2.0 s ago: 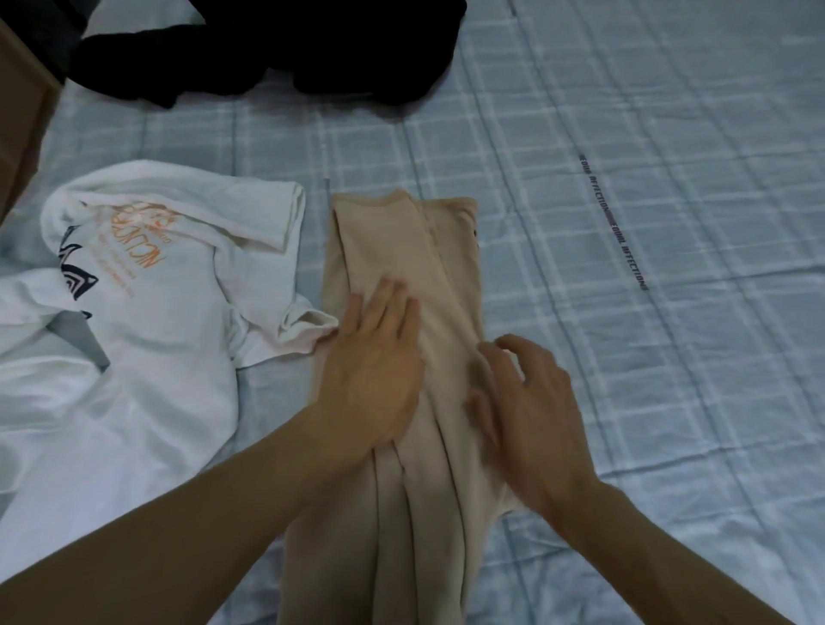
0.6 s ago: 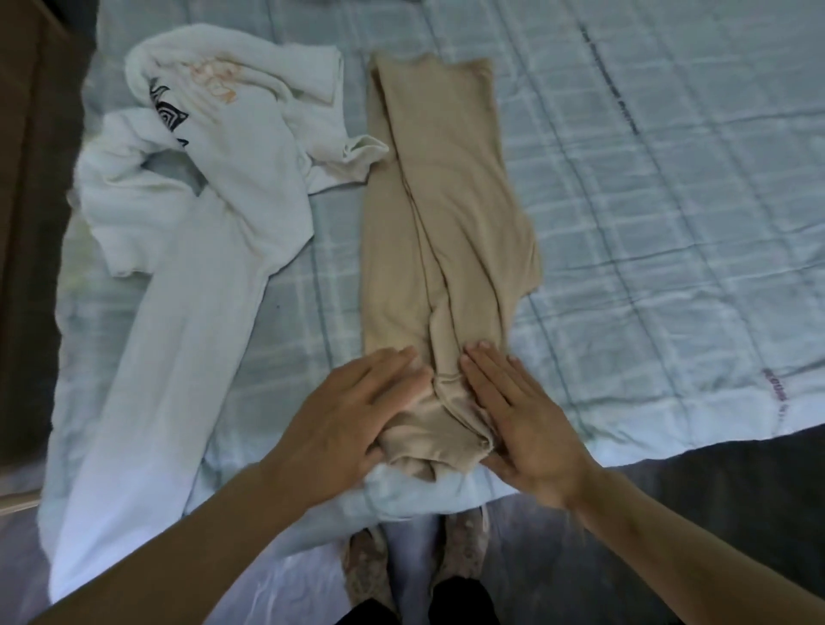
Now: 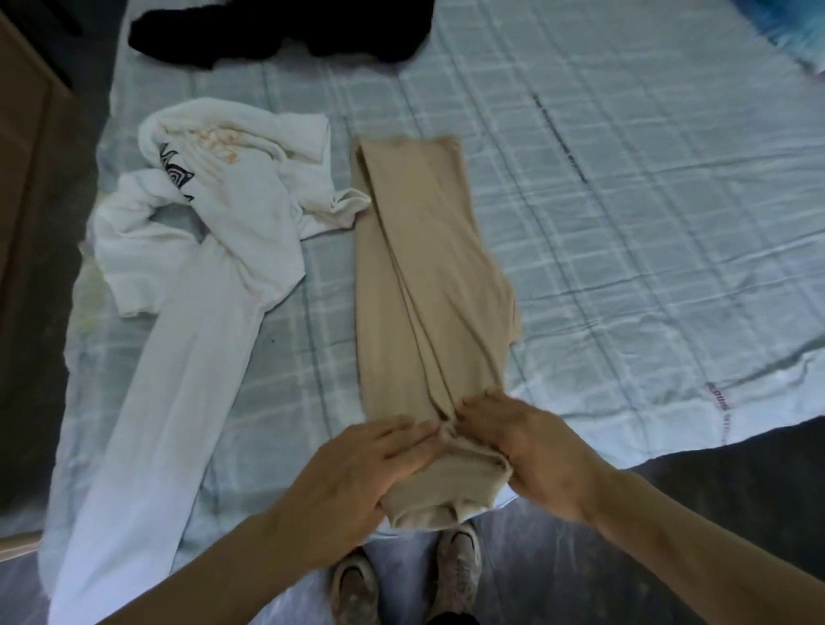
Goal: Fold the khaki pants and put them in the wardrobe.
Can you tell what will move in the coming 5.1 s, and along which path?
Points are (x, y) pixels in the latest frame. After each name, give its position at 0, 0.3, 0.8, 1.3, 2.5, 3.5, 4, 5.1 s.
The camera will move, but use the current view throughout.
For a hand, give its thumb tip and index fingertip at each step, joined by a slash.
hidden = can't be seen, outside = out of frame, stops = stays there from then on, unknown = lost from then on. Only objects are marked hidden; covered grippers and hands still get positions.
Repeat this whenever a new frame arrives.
khaki pants: (432, 329) (438, 327) (428, 284) (430, 310) (416, 258) (448, 303) (446, 309) (420, 230)
left hand: (387, 507)/(451, 444) (410, 436)/(448, 402) (394, 193)/(398, 185) (412, 202)/(414, 183) (396, 326)/(416, 299) (449, 279)/(437, 249) (443, 280)/(429, 241) (380, 172)/(445, 87)
right hand: (490, 461)/(457, 434) (511, 429)/(487, 424) (473, 204)/(470, 193) (419, 206)/(420, 180) (485, 293)/(459, 279) (455, 273)/(457, 240) (443, 280)/(445, 235) (506, 224)/(457, 156)

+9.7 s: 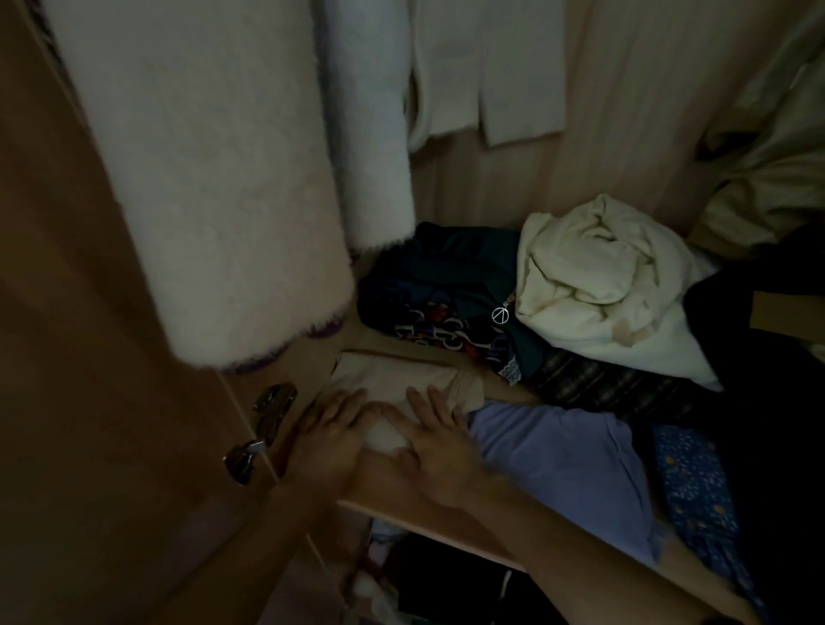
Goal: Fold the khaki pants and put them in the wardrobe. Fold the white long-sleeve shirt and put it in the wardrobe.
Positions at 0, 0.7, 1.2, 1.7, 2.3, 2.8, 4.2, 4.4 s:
khaki pants: (393, 399) (413, 413) (413, 413) hidden hidden hidden hidden hidden
left hand: (358, 431)/(377, 407) (490, 496)/(491, 453) outside unknown
right hand: (397, 445)/(387, 400) (536, 496)/(550, 447) outside unknown

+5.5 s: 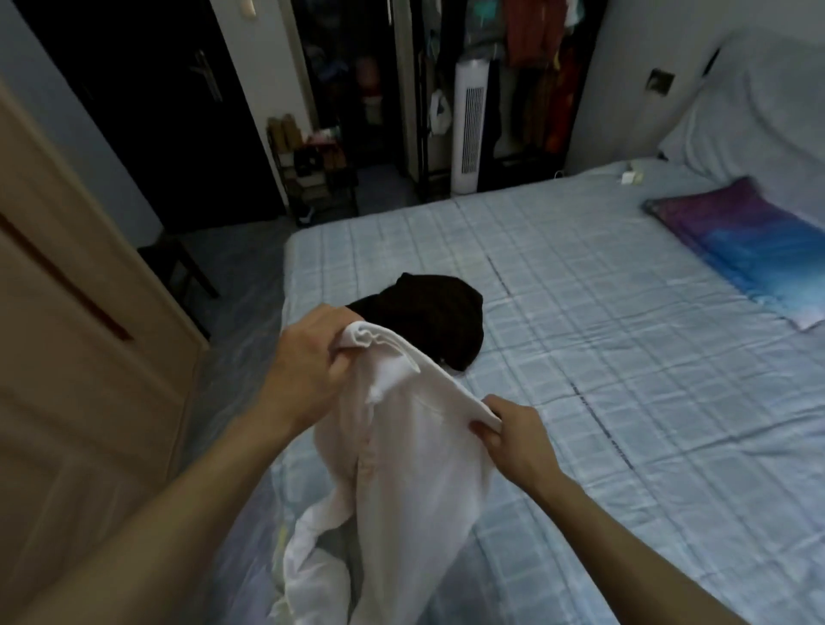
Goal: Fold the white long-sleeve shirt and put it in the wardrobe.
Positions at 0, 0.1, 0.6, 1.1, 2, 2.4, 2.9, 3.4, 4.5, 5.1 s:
white long-sleeve shirt: (406, 477) (412, 462) (457, 441) (500, 464) (465, 454) (489, 455) (465, 420) (451, 488) (515, 505) (532, 568)
left hand: (355, 341)/(364, 335) (341, 338)/(344, 332) (308, 267)/(288, 228) (355, 411)/(377, 438) (298, 393)/(294, 378) (286, 367)/(294, 368) (357, 291)/(350, 317) (441, 338)/(460, 350) (438, 472)/(444, 465) unknown
right hand: (475, 425)/(478, 426) (497, 411)/(497, 412) (654, 217)/(666, 214) (703, 246)/(704, 240) (709, 327)/(709, 315) (759, 301)/(755, 292) (562, 268)/(583, 277) (424, 403)/(457, 360) (616, 469)/(631, 471) outside

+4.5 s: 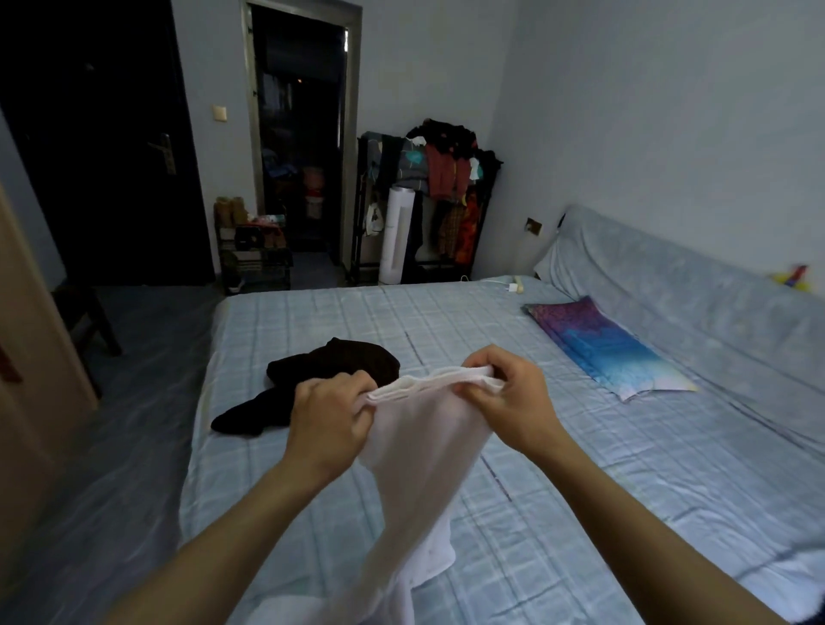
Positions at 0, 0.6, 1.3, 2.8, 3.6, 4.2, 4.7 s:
white long-sleeve shirt: (415, 490) (403, 499) (479, 448) (436, 599) outside stops
left hand: (369, 405)/(372, 399) (541, 390)/(547, 378) (570, 327)/(570, 318) outside outside (401, 564)/(396, 542) (388, 531)/(381, 509)
right hand: (458, 384)/(463, 378) (645, 427)/(626, 415) (657, 333)/(663, 319) outside outside/(525, 619) (440, 556)/(434, 534) (401, 533)/(399, 506)

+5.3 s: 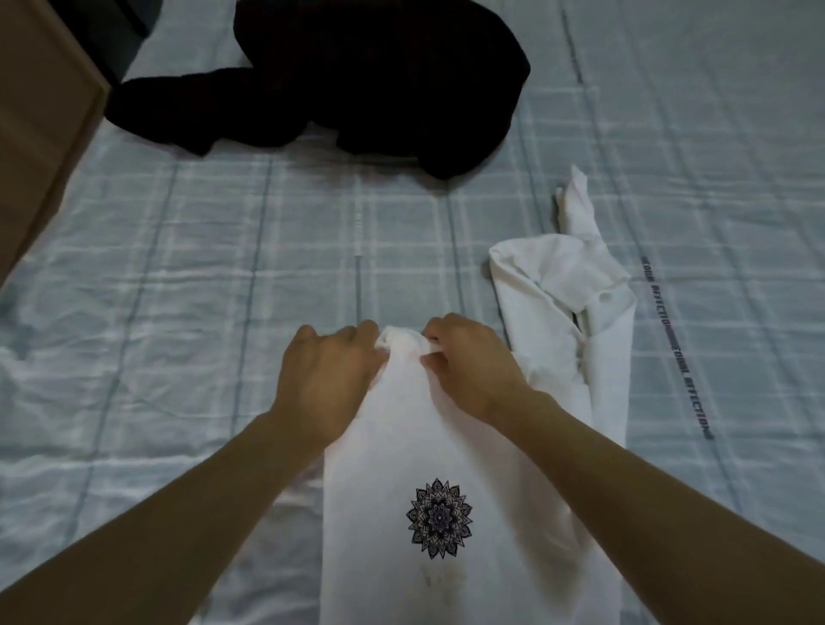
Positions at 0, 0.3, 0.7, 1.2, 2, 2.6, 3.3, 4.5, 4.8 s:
white long-sleeve shirt: (451, 528) (425, 484) (436, 478) (436, 478) (628, 369) (528, 426) (576, 424) (528, 391) (560, 376)
left hand: (380, 345)/(363, 342) (351, 300)/(341, 279) (414, 345)/(400, 302) (520, 279)/(512, 237) (751, 154)/(731, 173) (608, 299)/(607, 290) (668, 295)/(668, 292) (726, 379)/(732, 359) (773, 348)/(760, 354)
right hand: (425, 348)/(427, 338) (423, 315)/(424, 293) (408, 357)/(416, 307) (581, 261)/(585, 217) outside (693, 305)/(695, 288) (794, 332)/(811, 294) outside outside

